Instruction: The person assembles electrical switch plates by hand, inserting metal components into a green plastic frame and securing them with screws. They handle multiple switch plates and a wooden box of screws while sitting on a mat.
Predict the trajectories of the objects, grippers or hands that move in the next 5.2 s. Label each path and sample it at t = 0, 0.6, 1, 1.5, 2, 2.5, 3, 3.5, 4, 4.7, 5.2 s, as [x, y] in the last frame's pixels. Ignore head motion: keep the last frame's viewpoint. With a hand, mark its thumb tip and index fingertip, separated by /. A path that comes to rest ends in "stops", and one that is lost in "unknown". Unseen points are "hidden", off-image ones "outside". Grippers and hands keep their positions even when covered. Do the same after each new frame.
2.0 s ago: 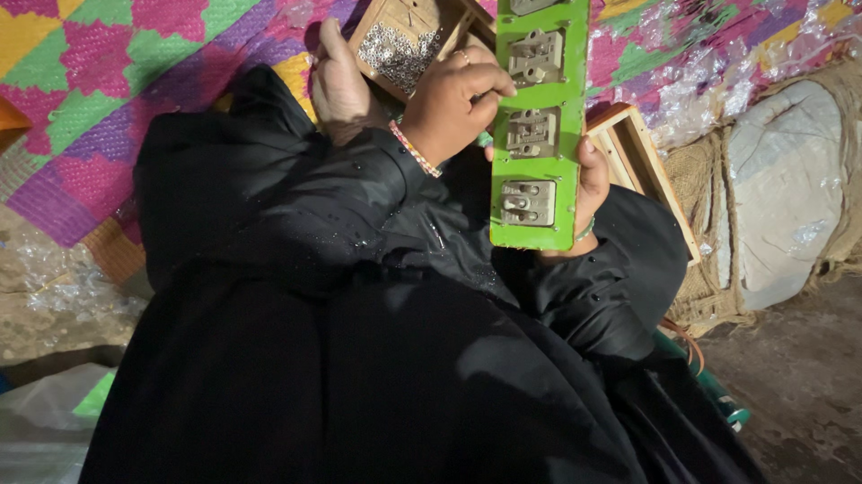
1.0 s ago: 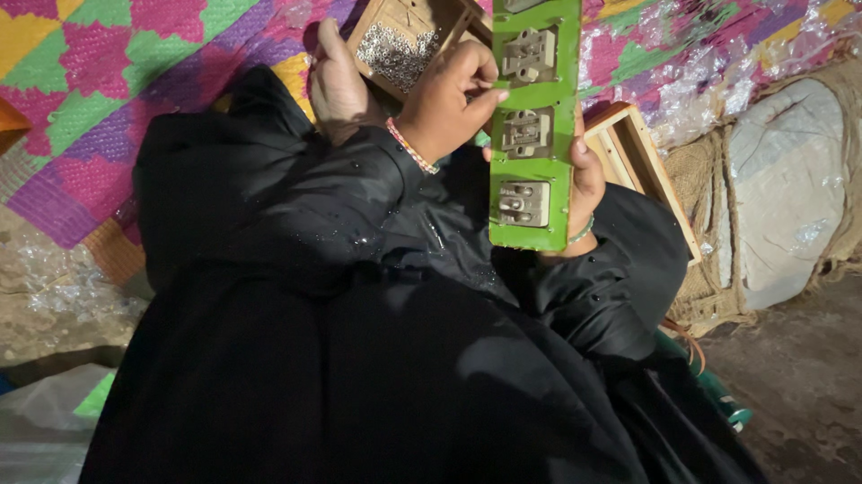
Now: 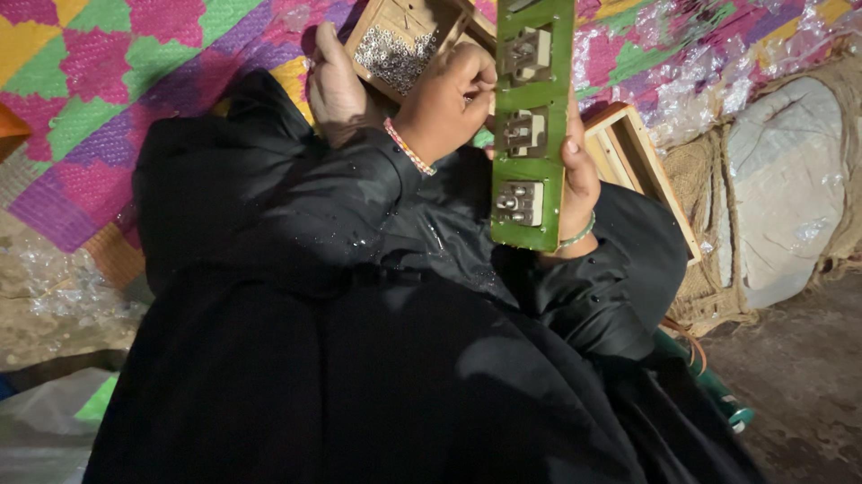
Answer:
green switch plate with white switches and sockets: [531, 97] [507, 97] [503, 97] [517, 90] [520, 87] [513, 86] [510, 89] stops
left hand: [498, 91]/[488, 78] [498, 110]/[519, 75] [493, 104]/[511, 66] [476, 38]/[465, 8] [423, 49]/[423, 46] [460, 44]/[456, 41] [506, 86]/[504, 83] [510, 84]/[507, 81] [510, 81]/[506, 80] [514, 96]/[512, 90] [503, 91]/[512, 92]
right hand: [572, 141]/[559, 74] [482, 171]/[519, 96] [471, 173]/[508, 108] [530, 151]/[536, 90] [556, 139]/[549, 81] [546, 135]/[537, 81] [538, 139]/[525, 79] [533, 140]/[525, 85] stops

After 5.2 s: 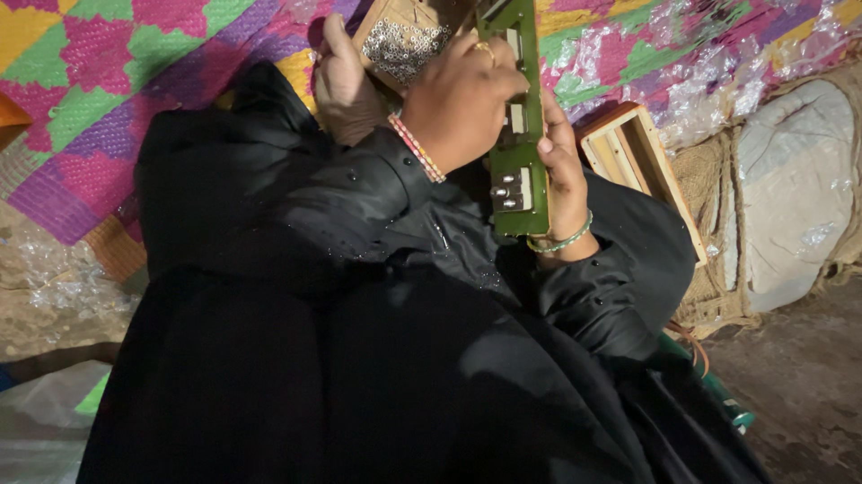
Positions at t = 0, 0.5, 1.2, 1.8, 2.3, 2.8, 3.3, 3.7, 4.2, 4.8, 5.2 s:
green switch plate with white switches and sockets: [515, 89] [514, 90] [518, 81] [536, 80] [541, 73] [537, 67] stops
left hand: [511, 90]/[520, 91] [509, 90]/[520, 95] [418, 54]/[410, 57] [429, 42]/[427, 44] [489, 63]/[483, 56] [503, 86]/[497, 74] [502, 97]/[502, 87] [510, 81]/[503, 73] [496, 74]/[499, 56] stops
right hand: [544, 140]/[535, 86] [544, 141]/[537, 88] [547, 141]/[542, 78] [572, 143]/[563, 74] [599, 138]/[538, 92] stops

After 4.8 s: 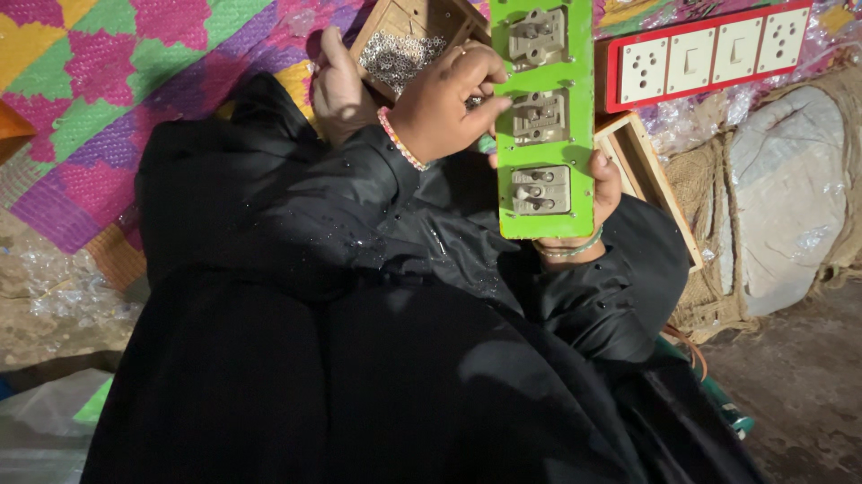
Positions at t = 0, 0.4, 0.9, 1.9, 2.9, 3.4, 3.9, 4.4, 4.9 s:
green switch plate with white switches and sockets: [541, 82] [540, 78] [541, 79] [514, 84] [494, 75] [509, 66] [510, 68] [504, 66] [502, 69]
left hand: [503, 96]/[495, 76] [498, 93]/[496, 75] [500, 94]/[496, 75] [508, 101]/[499, 109] [496, 79]/[487, 96] [431, 70]/[421, 69] [455, 114]/[447, 111] [453, 105]/[451, 109] [463, 75]/[454, 84]
right hand: [603, 151]/[542, 106] [603, 150]/[541, 105] [603, 148]/[540, 99] [477, 173]/[545, 98] [492, 164]/[507, 125] [517, 155]/[529, 115] [517, 155]/[533, 120] [502, 164]/[545, 129] [483, 171]/[543, 132]

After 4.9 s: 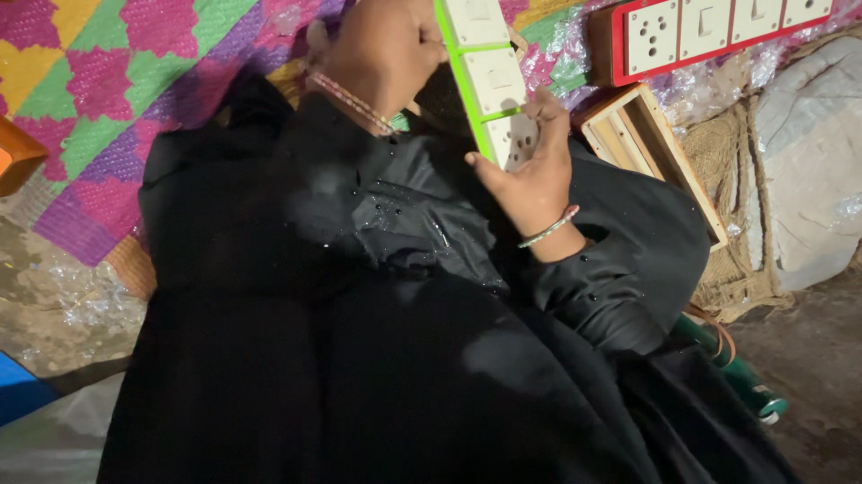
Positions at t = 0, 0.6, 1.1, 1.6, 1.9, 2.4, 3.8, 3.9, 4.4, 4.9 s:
green switch plate with white switches and sockets: [480, 47] [470, 52] [470, 59] [471, 55] [472, 51] [490, 41] [488, 24] [497, 24] [517, 20] [521, 21]
left hand: [441, 58]/[435, 68] [499, 66]/[511, 59] [506, 93]/[513, 91] [505, 120]/[499, 109] [459, 40]/[452, 29] [412, 55]/[408, 52] [461, 71]/[451, 70] [467, 78]/[462, 77] [487, 95]/[482, 86] [493, 106]/[485, 100]
right hand: [471, 155]/[530, 109] [462, 169]/[518, 115] [461, 168]/[546, 88] [468, 164]/[530, 88] [470, 159]/[493, 107] [509, 134]/[516, 92] [564, 101]/[520, 70] [573, 101]/[520, 77] [590, 105]/[537, 82] [590, 106]/[535, 83]

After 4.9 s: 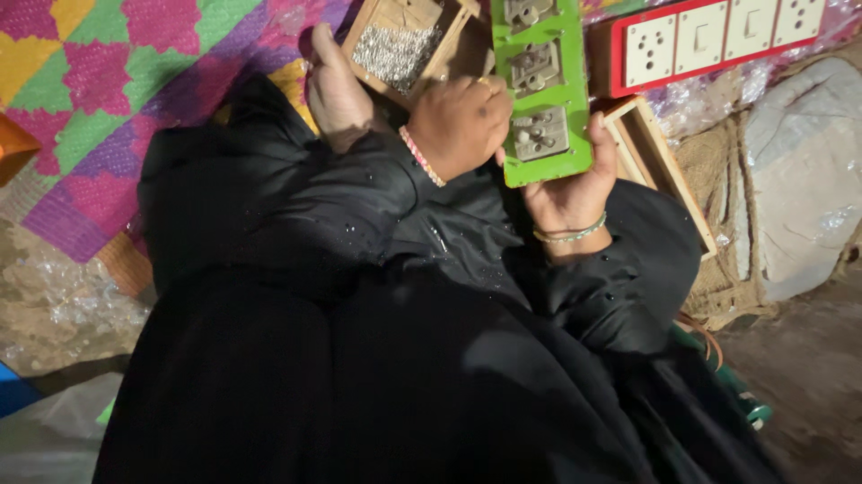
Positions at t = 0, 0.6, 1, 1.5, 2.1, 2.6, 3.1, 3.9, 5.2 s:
green switch plate with white switches and sockets: [537, 35] [547, 33] [555, 30] [556, 36] [547, 44] [537, 43] [537, 45] [532, 49] [519, 53]
left hand: [506, 115]/[499, 109] [517, 101]/[510, 97] [524, 104]/[519, 94] [525, 105]/[521, 97] [519, 113]/[506, 98] [508, 111]/[493, 97] [498, 101]/[497, 96] [495, 102]/[494, 97] [517, 106]/[508, 98]
right hand: [601, 119]/[548, 95] [605, 124]/[558, 93] [611, 124]/[564, 93] [608, 127]/[565, 95] [610, 132]/[558, 97] [604, 129]/[544, 102] [600, 130]/[549, 99] [592, 132]/[555, 91] [548, 140]/[537, 98]

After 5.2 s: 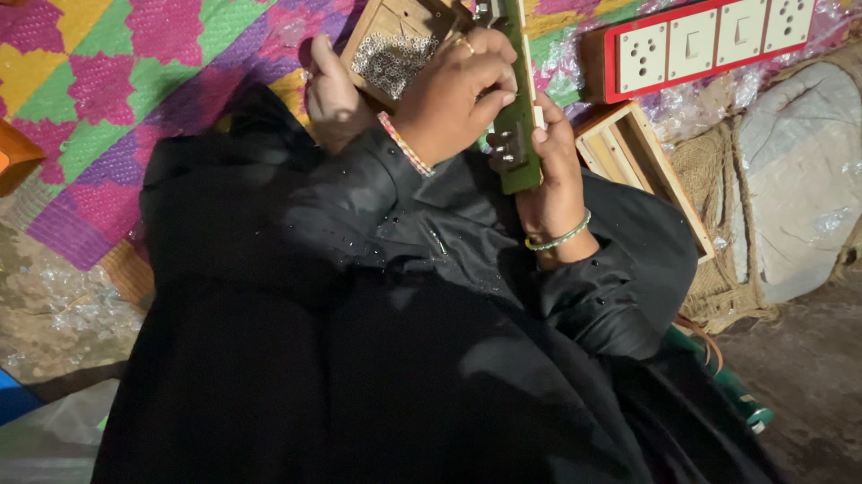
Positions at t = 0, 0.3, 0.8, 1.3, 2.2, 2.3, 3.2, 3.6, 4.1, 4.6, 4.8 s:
green switch plate with white switches and sockets: [509, 44] [507, 45] [505, 46] [505, 46] [506, 49] [508, 48] [510, 50] [509, 50] [510, 52] [486, 44] [509, 33]
left hand: [508, 97]/[499, 89] [507, 97]/[499, 90] [507, 92]/[501, 85] [508, 92]/[502, 86] [513, 95]/[504, 93] [514, 97]/[505, 94] [492, 108]/[507, 108] [490, 98]/[506, 91] [491, 109]/[509, 100] [500, 85]/[482, 79] [497, 90]/[486, 77]
right hand: [539, 130]/[528, 90] [535, 130]/[525, 90] [533, 133]/[527, 93] [534, 133]/[527, 92] [535, 132]/[526, 93] [536, 133]/[527, 93] [539, 134]/[529, 91] [538, 134]/[529, 93] [539, 132]/[530, 91] [486, 160]/[523, 98] [485, 165]/[532, 99]

